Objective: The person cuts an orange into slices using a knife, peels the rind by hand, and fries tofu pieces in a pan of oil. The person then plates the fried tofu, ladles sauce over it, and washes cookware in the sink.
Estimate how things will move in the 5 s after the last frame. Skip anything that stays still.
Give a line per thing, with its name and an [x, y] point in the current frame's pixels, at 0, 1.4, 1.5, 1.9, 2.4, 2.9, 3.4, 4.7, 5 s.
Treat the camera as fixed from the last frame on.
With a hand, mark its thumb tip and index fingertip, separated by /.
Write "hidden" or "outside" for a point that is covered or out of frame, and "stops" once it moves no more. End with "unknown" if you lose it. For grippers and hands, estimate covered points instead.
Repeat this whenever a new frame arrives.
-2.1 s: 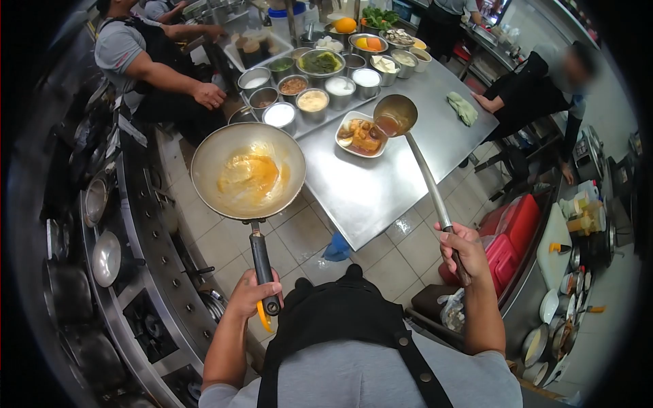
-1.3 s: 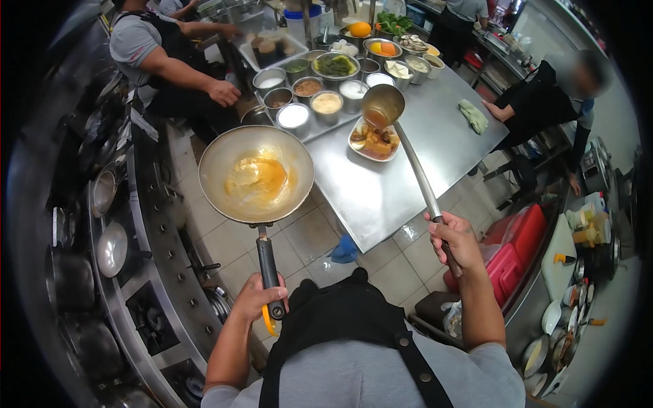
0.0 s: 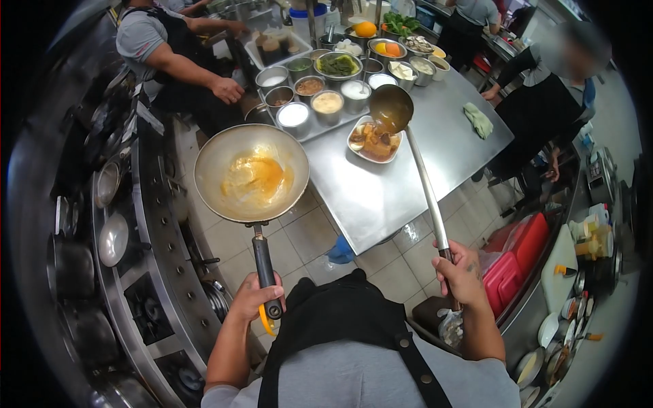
frying pan with black handle: [251, 173] [109, 311] [100, 344] outside outside outside outside outside outside
long metal ladle: [418, 165] [116, 322] [112, 359] outside outside outside outside outside hidden
orange slice with rind: [265, 320] outside outside outside outside outside outside outside outside
left hand: [281, 290]/[279, 289] outside/[212, 399] outside outside outside outside outside outside outside
right hand: [435, 260]/[433, 249] [246, 365]/[243, 358] [213, 389]/[208, 380] outside outside outside outside outside outside

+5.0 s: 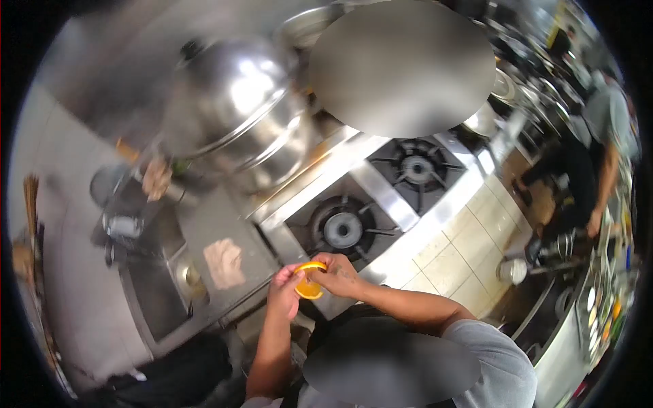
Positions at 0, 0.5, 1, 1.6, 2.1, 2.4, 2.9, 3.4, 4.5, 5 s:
orange slice with rind: [309, 282] [416, 283] [460, 307] [576, 322] hidden hidden hidden hidden [619, 213] [612, 217]
left hand: [301, 272]/[304, 265] [418, 268]/[418, 265] [471, 297]/[468, 300] [581, 313]/[576, 319] unknown
right hand: [311, 272]/[312, 271] [435, 270]/[429, 268] [486, 308]/[480, 301] [582, 330]/[586, 321] unknown

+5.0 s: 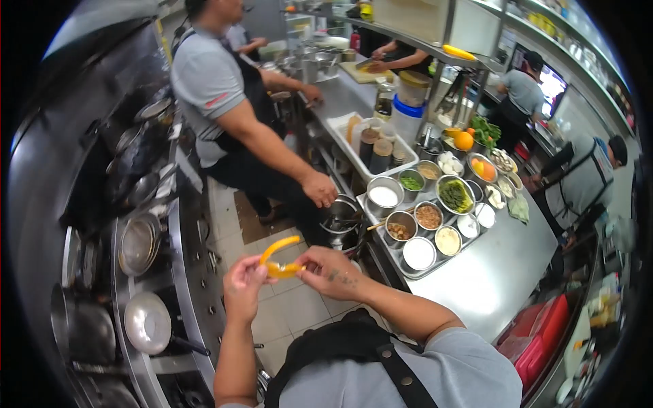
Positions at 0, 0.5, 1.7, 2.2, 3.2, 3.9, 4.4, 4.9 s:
orange slice with rind: [280, 263] [279, 269] [270, 246] [261, 259] [252, 266] [260, 269] [268, 276] [277, 285]
left hand: [264, 267]/[266, 258] [267, 274]/[266, 267] [255, 250]/[259, 244] [243, 261]/[247, 256] [251, 274]/[250, 270] [257, 283]/[255, 279] [263, 290]/[261, 287] [272, 299]/[271, 295]
right hand: [300, 274]/[301, 267] [306, 283]/[305, 275] [312, 257]/[313, 253] [294, 268]/[296, 256] [262, 275]/[261, 270] [263, 284]/[264, 274] [270, 292]/[272, 283] [280, 303]/[281, 296]

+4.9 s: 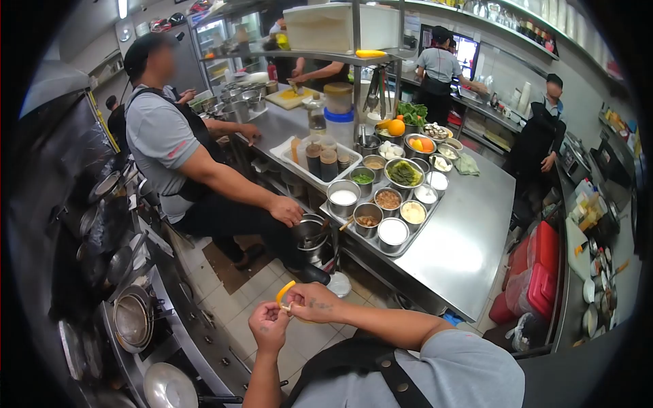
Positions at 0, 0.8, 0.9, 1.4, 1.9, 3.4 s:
orange slice with rind: [284, 295] [341, 317] [353, 320] [392, 362] outside [444, 356]
left hand: [284, 309]/[281, 307] [335, 325]/[331, 323] [348, 328]/[344, 328] [387, 369]/[384, 370] outside [437, 352]/[432, 350]
right hand: [292, 308]/[291, 302] [344, 326]/[340, 320] [358, 329]/[353, 324] [394, 362]/[390, 361] [405, 406]/[399, 407] [421, 214]/[417, 213]

